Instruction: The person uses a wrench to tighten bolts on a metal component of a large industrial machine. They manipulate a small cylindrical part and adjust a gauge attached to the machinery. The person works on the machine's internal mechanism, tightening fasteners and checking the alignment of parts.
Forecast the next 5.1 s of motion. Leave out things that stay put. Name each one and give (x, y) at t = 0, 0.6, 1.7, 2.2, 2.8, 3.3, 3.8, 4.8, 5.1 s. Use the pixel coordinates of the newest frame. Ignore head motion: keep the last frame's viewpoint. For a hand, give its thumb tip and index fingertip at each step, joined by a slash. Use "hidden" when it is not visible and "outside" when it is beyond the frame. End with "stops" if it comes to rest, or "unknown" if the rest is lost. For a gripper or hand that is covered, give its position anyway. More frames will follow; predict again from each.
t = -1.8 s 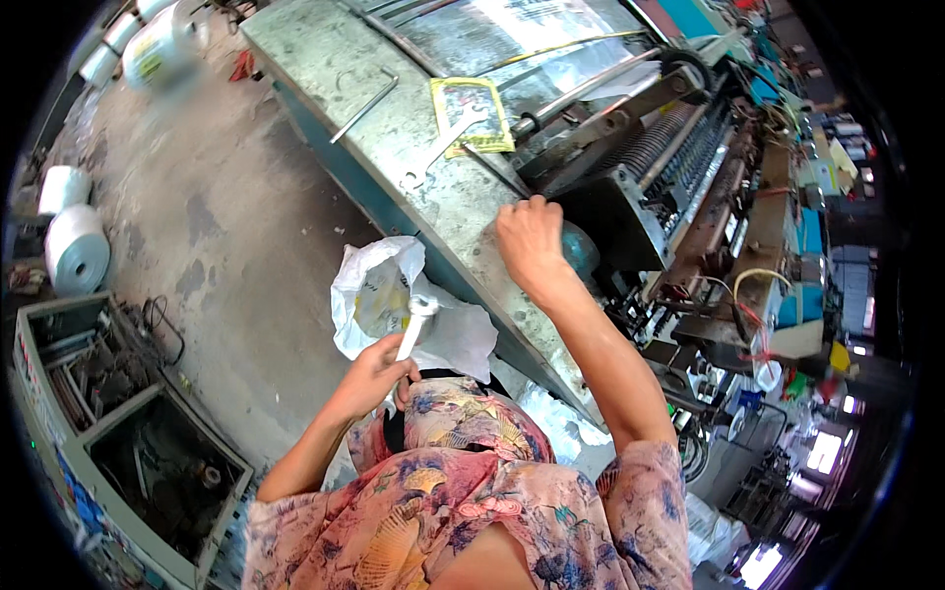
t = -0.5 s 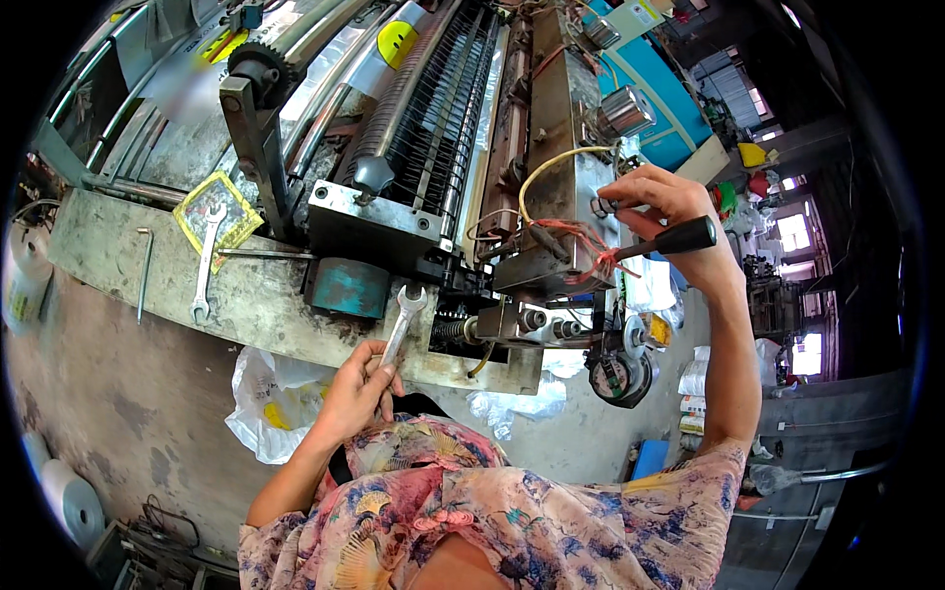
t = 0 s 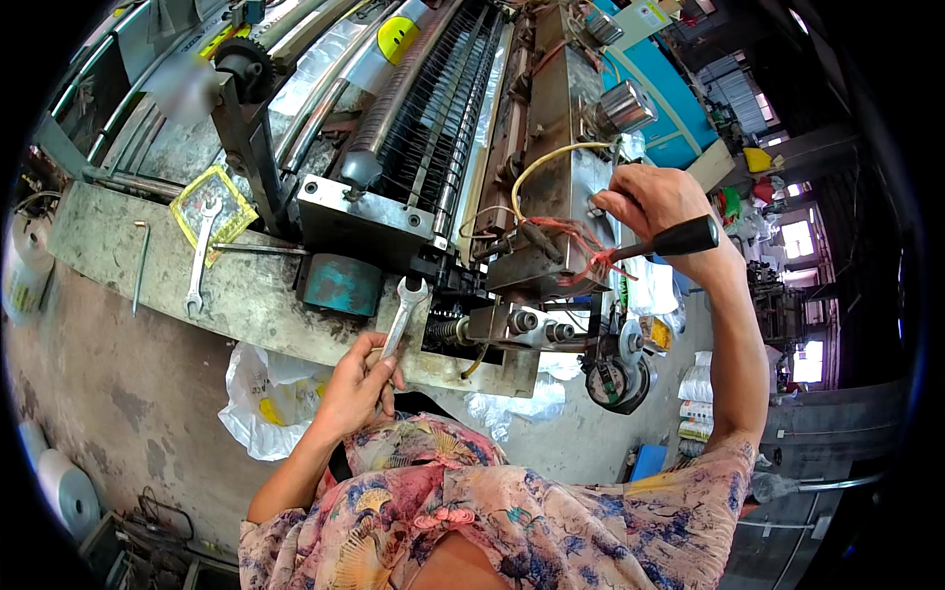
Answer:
smaller open-end steel wrench: (396, 330) (393, 333) (402, 334) (433, 314) (460, 277) (459, 278) (459, 281) (428, 306) (427, 296)
left hand: (391, 358)/(395, 349) (392, 359)/(396, 352) (399, 361)/(404, 351) (424, 330)/(433, 317) (446, 286)/(452, 290) (449, 292)/(456, 292) (449, 294)/(456, 293) (412, 333)/(423, 318) (417, 312)/(426, 302)
right hand: (598, 199)/(630, 201) (611, 213)/(616, 191) (640, 251)/(622, 217) (616, 224)/(600, 187) (609, 218)/(608, 192) (595, 235)/(624, 205) (595, 230)/(597, 189) (601, 215)/(609, 193) (613, 215)/(617, 182)

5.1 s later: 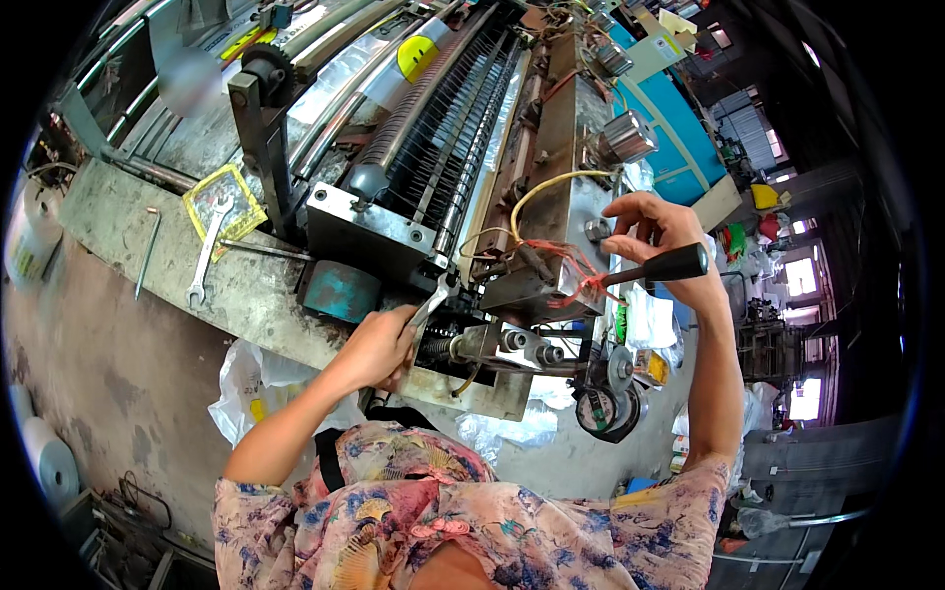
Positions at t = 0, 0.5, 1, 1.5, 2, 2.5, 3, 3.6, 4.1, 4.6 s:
smaller open-end steel wrench: (422, 313) (459, 295) (455, 297) (454, 298) (453, 298) (454, 298) (453, 297) (454, 297) (458, 300) (276, 366)
left hand: (412, 327)/(421, 318) (441, 314)/(432, 324) (439, 305)/(445, 303) (442, 305)/(445, 304) (442, 306)/(445, 305) (443, 307)/(445, 307) (441, 308)/(445, 307) (443, 307)/(447, 308) (442, 309)/(445, 306) (276, 391)/(280, 372)
right hand: (608, 243)/(615, 212) (604, 253)/(607, 221) (609, 249)/(600, 217) (596, 250)/(614, 223) (595, 252)/(599, 218) (598, 238)/(609, 223) (605, 256)/(620, 220) (599, 251)/(602, 222) (617, 236)/(623, 209) (291, 355)/(281, 322)

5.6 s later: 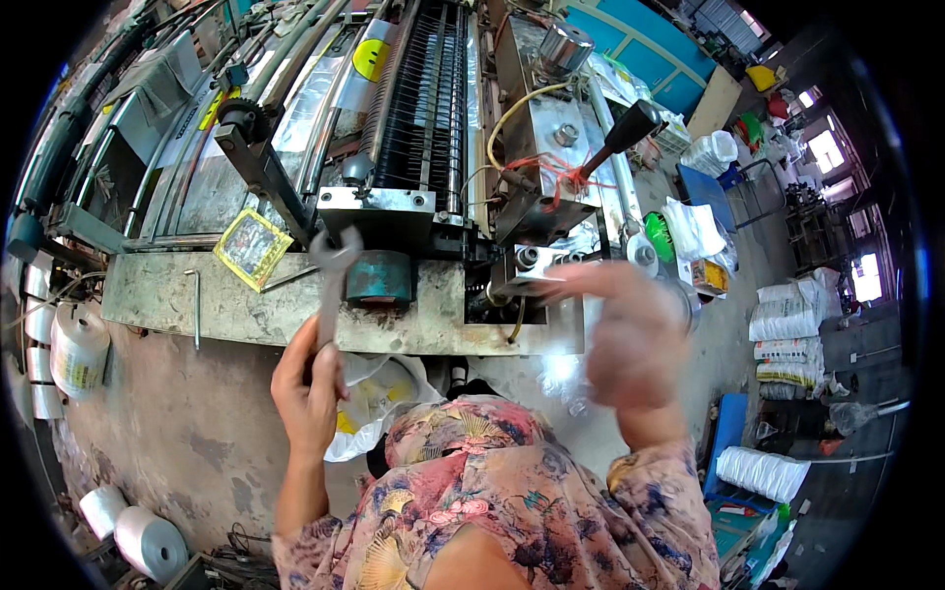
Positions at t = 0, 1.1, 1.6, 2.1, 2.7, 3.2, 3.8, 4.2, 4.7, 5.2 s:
smaller open-end steel wrench: (328, 307) (507, 137) (507, 139) (512, 133) (403, 165) (372, 340) (391, 314) (394, 348) (407, 382) (383, 319)
larger shiny open-end wrench: hidden (636, 157) (628, 154) (626, 151) (702, 248) (670, 229) (585, 272) (701, 262) (679, 245) (607, 331)
hex nut with wide washer: (644, 257) (644, 257) (644, 257) (644, 257) (644, 257) (641, 265) (639, 253) (626, 256) (635, 263) (663, 260)
left hand: (329, 345)/(319, 309) (491, 135)/(507, 130) (489, 139)/(506, 133) (502, 139)/(508, 124) (380, 190)/(386, 150) (373, 372)/(355, 334) (387, 357)/(374, 305) (392, 382)/(377, 345) (405, 413)/(389, 383) (383, 356)/(374, 318)
right hand: (558, 297)/(585, 241) (657, 175)/(645, 151) (642, 172)/(631, 151) (637, 168)/(630, 149) (703, 236)/(708, 250) (669, 222)/(680, 215) (590, 302)/(554, 310) (705, 260)/(693, 282) (672, 249)/(677, 264) (617, 329)/(581, 351)

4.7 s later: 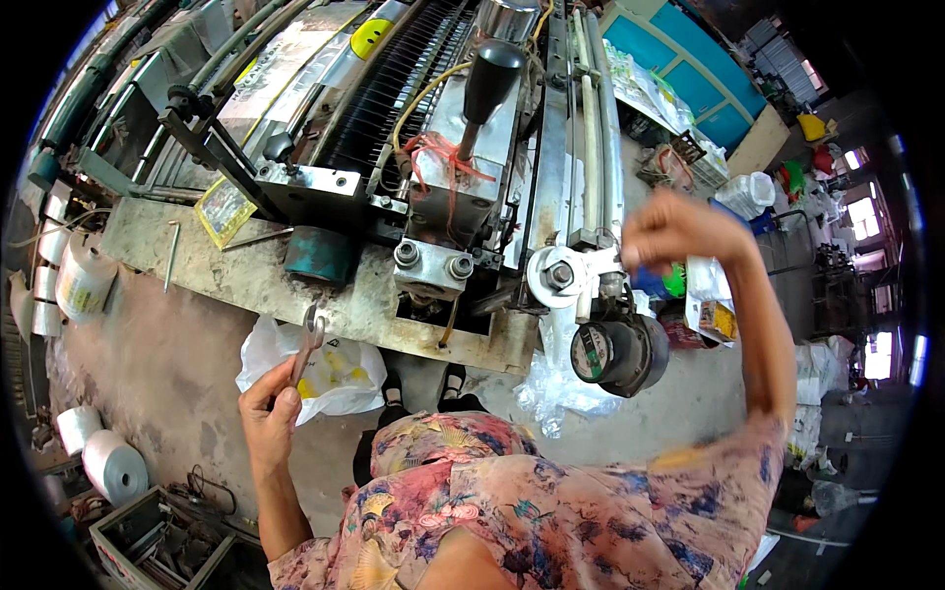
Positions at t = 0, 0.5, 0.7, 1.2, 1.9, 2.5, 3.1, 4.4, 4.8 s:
smaller open-end steel wrench: (301, 361) (276, 297) (300, 324) (291, 343) (307, 326) (306, 310) (296, 322) (318, 328) (319, 309)
larger shiny open-end wrench: (623, 258) (457, 351) (650, 290) (621, 279) (645, 290) (540, 368) (637, 281) (627, 305) (609, 308)
left hand: (289, 391)/(288, 359) (268, 331)/(270, 294) (291, 352)/(291, 317) (284, 368)/(284, 336) (300, 360)/(297, 324) (293, 348)/(294, 314) (294, 354)/(291, 319) (313, 357)/(311, 321) (310, 347)/(314, 313)
right hand: (612, 262)/(623, 284) (463, 352)/(423, 367) (646, 286)/(639, 311) (614, 289)/(631, 321) (649, 291)/(636, 305) (530, 344)/(498, 374) (641, 280)/(639, 299) (631, 310)/(630, 339) (610, 317)/(616, 340)

